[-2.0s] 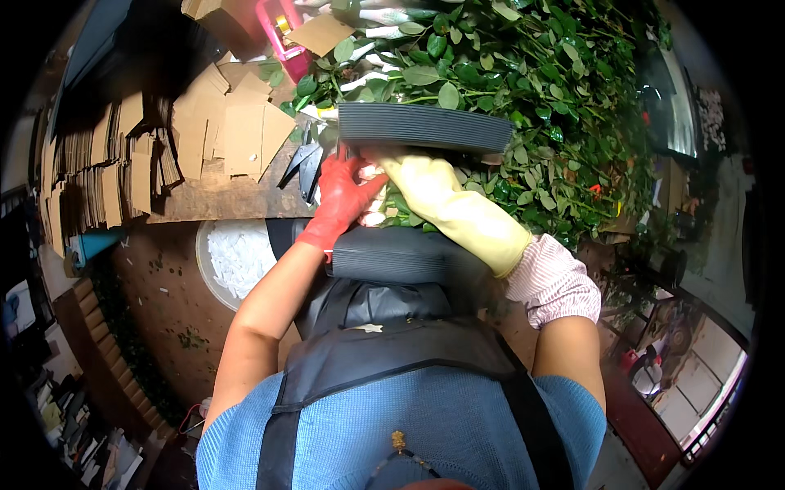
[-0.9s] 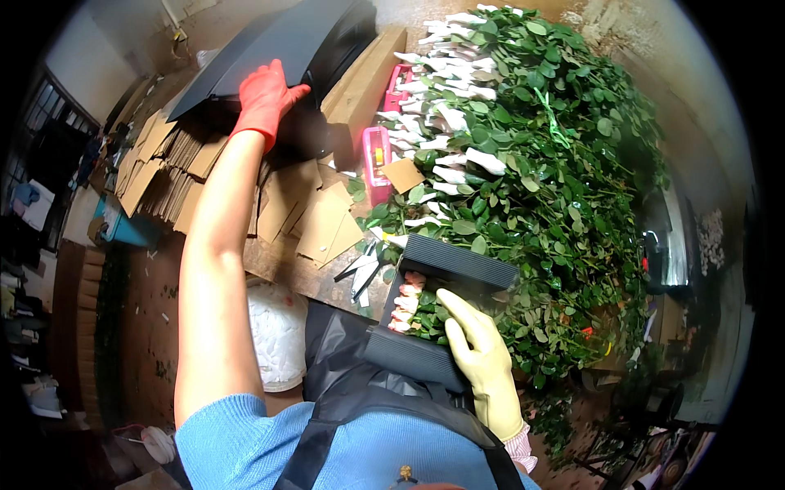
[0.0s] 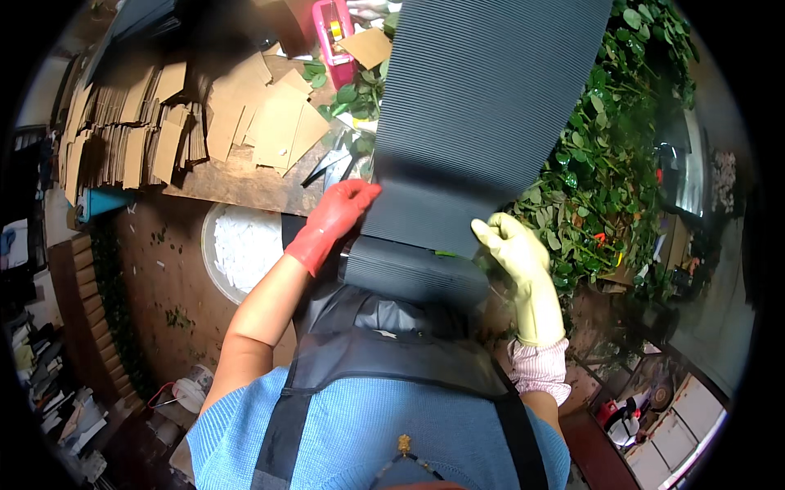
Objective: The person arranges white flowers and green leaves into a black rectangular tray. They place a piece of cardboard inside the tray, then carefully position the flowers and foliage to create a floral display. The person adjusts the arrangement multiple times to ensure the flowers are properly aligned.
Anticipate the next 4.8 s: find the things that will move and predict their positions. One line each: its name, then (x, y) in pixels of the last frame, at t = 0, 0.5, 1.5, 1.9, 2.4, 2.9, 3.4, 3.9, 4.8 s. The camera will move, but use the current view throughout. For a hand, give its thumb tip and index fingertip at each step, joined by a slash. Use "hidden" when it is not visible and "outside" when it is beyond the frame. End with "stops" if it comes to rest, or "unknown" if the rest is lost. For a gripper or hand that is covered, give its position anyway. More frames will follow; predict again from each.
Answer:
black corrugated sheet: (472, 122) (467, 126) (443, 127) (434, 116) (443, 131) (516, 125) stops
brown cardboard piece: (280, 126) (280, 126) (270, 137) (247, 175) (404, 204) (425, 205) (464, 211) stops
leafy rose with white sleeve: hidden hidden hidden hidden hidden (534, 68) (502, 124) (517, 98) hidden
left hand: (378, 191)/(376, 202) (415, 223)/(435, 198) (424, 222)/(436, 182) (422, 221)/(433, 185) (386, 216)/(403, 198) (392, 227)/(397, 213) (385, 222)/(394, 207) (386, 220)/(393, 209) (388, 231)/(397, 191)
right hand: (475, 228)/(483, 235) (428, 243)/(429, 238) (303, 93)/(294, 86) (313, 164)/(263, 145) (416, 206)/(424, 222) (444, 193)/(444, 200) (532, 142)/(539, 130) (538, 150)/(543, 137) (581, 222)/(576, 196)

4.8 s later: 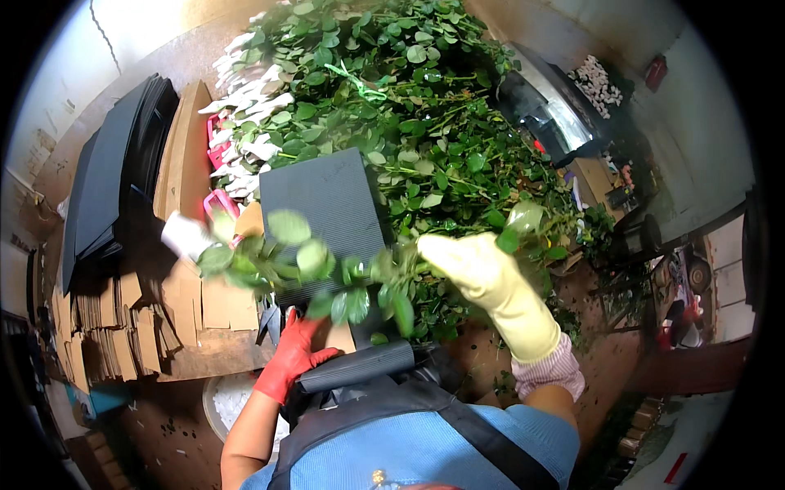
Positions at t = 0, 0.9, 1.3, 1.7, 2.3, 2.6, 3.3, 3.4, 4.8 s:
leafy rose with white sleeve: (331, 263) (392, 330) (392, 330) (392, 330) (392, 330) (392, 330) (392, 330) (392, 330) hidden
leafy rose with white sleeve: hidden (478, 235) (531, 202) (394, 321) (393, 320) (393, 320) hidden hidden hidden
leafy rose with white sleeve: hidden hidden hidden hidden hidden hidden (433, 107) (434, 103) (391, 304)
white mesh bud sleeve: hidden hidden hidden hidden hidden hidden (330, 91) (325, 76) (313, 350)
white mesh bud sleeve: hidden (419, 223) (473, 179) hidden hidden hidden hidden hidden hidden
white mesh bud sleeve: (186, 236) (332, 351) stops
left hand: (336, 350)/(326, 317) (333, 362)/(334, 343) (335, 359)/(336, 335) (337, 362)/(334, 326) (336, 361)/(336, 331) (334, 362)/(335, 330) (334, 356)/(329, 328) (336, 356)/(330, 325) (331, 340)/(323, 308)
right hand: (452, 257)/(430, 244) (502, 237)/(503, 227) (549, 227)/(547, 209) (417, 311)/(419, 301) (420, 270)/(418, 266) (393, 180)/(391, 159) (482, 122)/(469, 107) (487, 120)/(476, 100) (439, 279)/(438, 276)

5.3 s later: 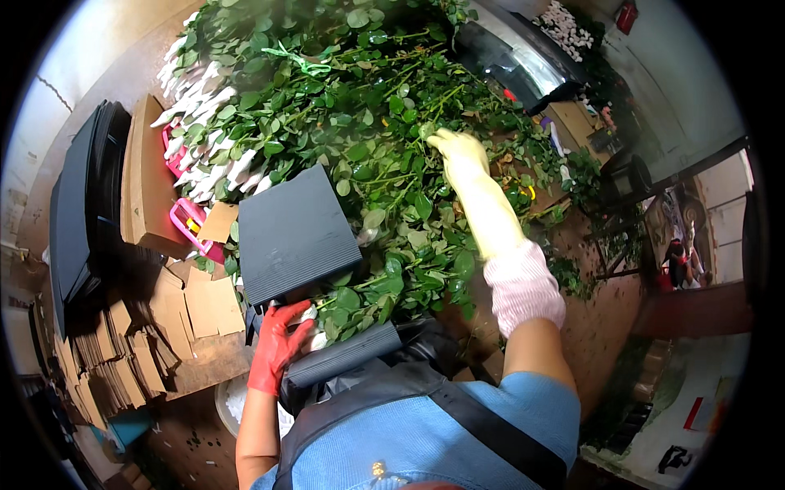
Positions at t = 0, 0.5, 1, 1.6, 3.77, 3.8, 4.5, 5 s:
leafy rose with white sleeve: (375, 297) (375, 297) (375, 297) (375, 297) (375, 297) (375, 297) (375, 297) (355, 300)
leafy rose with white sleeve: (411, 178) (386, 159) (381, 280) (369, 301) hidden hidden hidden hidden
leafy rose with white sleeve: hidden hidden hidden (330, 87) (320, 279) (322, 279) (316, 289) (316, 289)
white mesh bud sleeve: hidden hidden hidden hidden (296, 299) (278, 302) hidden hidden
white mesh bud sleeve: hidden hidden hidden hidden (313, 308) (313, 308) (268, 365) (308, 362)
left hand: (312, 326)/(307, 304) (313, 317)/(309, 302) (314, 316)/(297, 296) (318, 323)/(310, 307) (277, 299)/(277, 302) (269, 302)/(272, 303) (257, 337)/(256, 349) (285, 329)/(285, 328)
right hand: (443, 151)/(434, 143) (487, 131)/(468, 107) (406, 265)/(429, 257) (364, 78)/(360, 67) (327, 282)/(335, 269) (326, 281)/(334, 268) (336, 299)/(349, 276) (348, 314)/(352, 304)

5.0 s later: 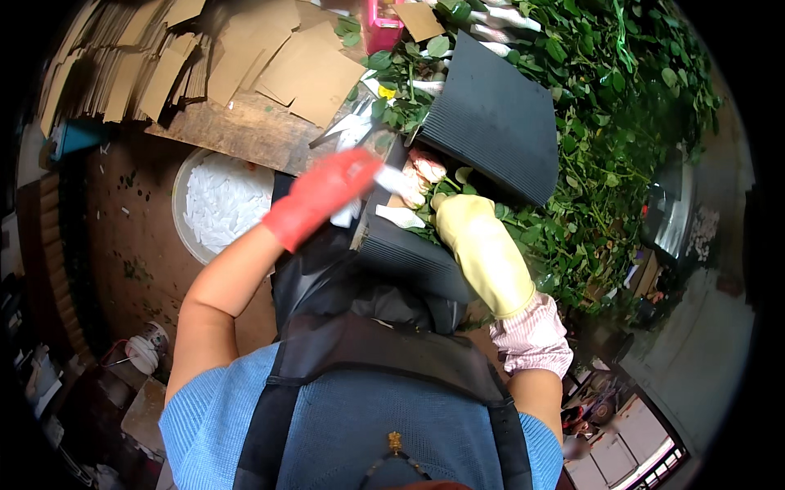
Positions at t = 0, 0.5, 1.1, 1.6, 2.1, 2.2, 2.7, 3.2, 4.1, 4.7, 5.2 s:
black corrugated sheet: (493, 120) (493, 120) (493, 120) (493, 120) (493, 120) (493, 120) (493, 120) (493, 120) (493, 120) (439, 227) (420, 246)
white mesh bud sleeve: (346, 214) (340, 233) hidden hidden hidden hidden hidden hidden hidden hidden hidden
white mesh bud sleeve: (400, 217) (397, 215) (179, 193) hidden hidden hidden hidden hidden hidden hidden hidden
left hand: (373, 170)/(364, 166) (391, 219)/(380, 206) (295, 191)/(291, 153) (398, 225)/(404, 166) (407, 205)/(406, 164) (408, 205)/(406, 164) (424, 196)/(415, 173) (421, 191)/(405, 146) (425, 177)/(415, 156) (413, 169)/(415, 158) (427, 221)/(457, 180)
right hand: (437, 216)/(441, 209) (439, 240)/(438, 237) (440, 238)/(431, 235) (438, 204)/(439, 209) (433, 207)/(437, 201) (435, 197)/(445, 189) (443, 205)/(453, 176) (441, 182)/(442, 175) (438, 180)/(426, 165) (534, 233)/(520, 209) (446, 239)/(444, 204)

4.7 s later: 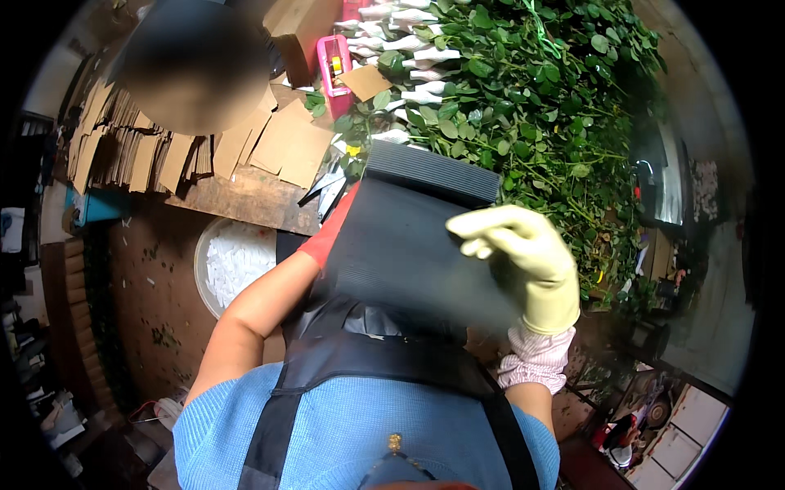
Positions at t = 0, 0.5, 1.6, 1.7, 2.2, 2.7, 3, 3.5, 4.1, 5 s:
black corrugated sheet: (411, 251) (405, 276) (381, 287) (386, 286) (413, 272) (416, 260) stops
brown cardboard piece: (303, 153) (303, 153) (311, 143) (308, 146) (313, 134) (402, 229) (398, 228) stops
left hand: (390, 209)/(393, 201) (403, 249)/(423, 209) (411, 253)/(431, 209) (413, 257)/(437, 211) (406, 261)/(434, 210) (377, 232)/(397, 214) (378, 199)/(375, 183) (380, 245)/(386, 236) (373, 249)/(382, 238) (372, 248)/(384, 238)
right hand: (490, 233)/(472, 216) (421, 262)/(415, 232) (308, 145)/(310, 139) (315, 144)/(319, 142) (348, 131)/(347, 129) (414, 235)/(422, 246) (410, 234)/(417, 247) (418, 236)/(426, 253) (509, 177)/(520, 166) (525, 64)/(526, 55)

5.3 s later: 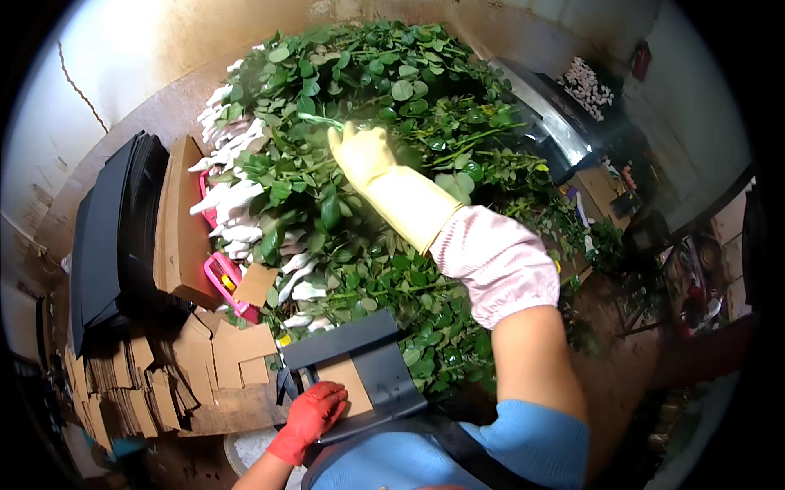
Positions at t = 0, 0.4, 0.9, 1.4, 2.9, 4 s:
rose bundle tied with green string: (337, 125) (341, 142) stops
leafy rose with white sleeve: hidden hidden (329, 186) (309, 279) hidden hidden
leafy rose with white sleeve: hidden hidden hidden hidden (386, 266) (361, 207)
right hand: (351, 151)/(338, 130) (413, 279)/(395, 256) (376, 172)/(372, 172) (346, 258)/(319, 249) (408, 255)/(401, 248) (399, 210)/(390, 205)

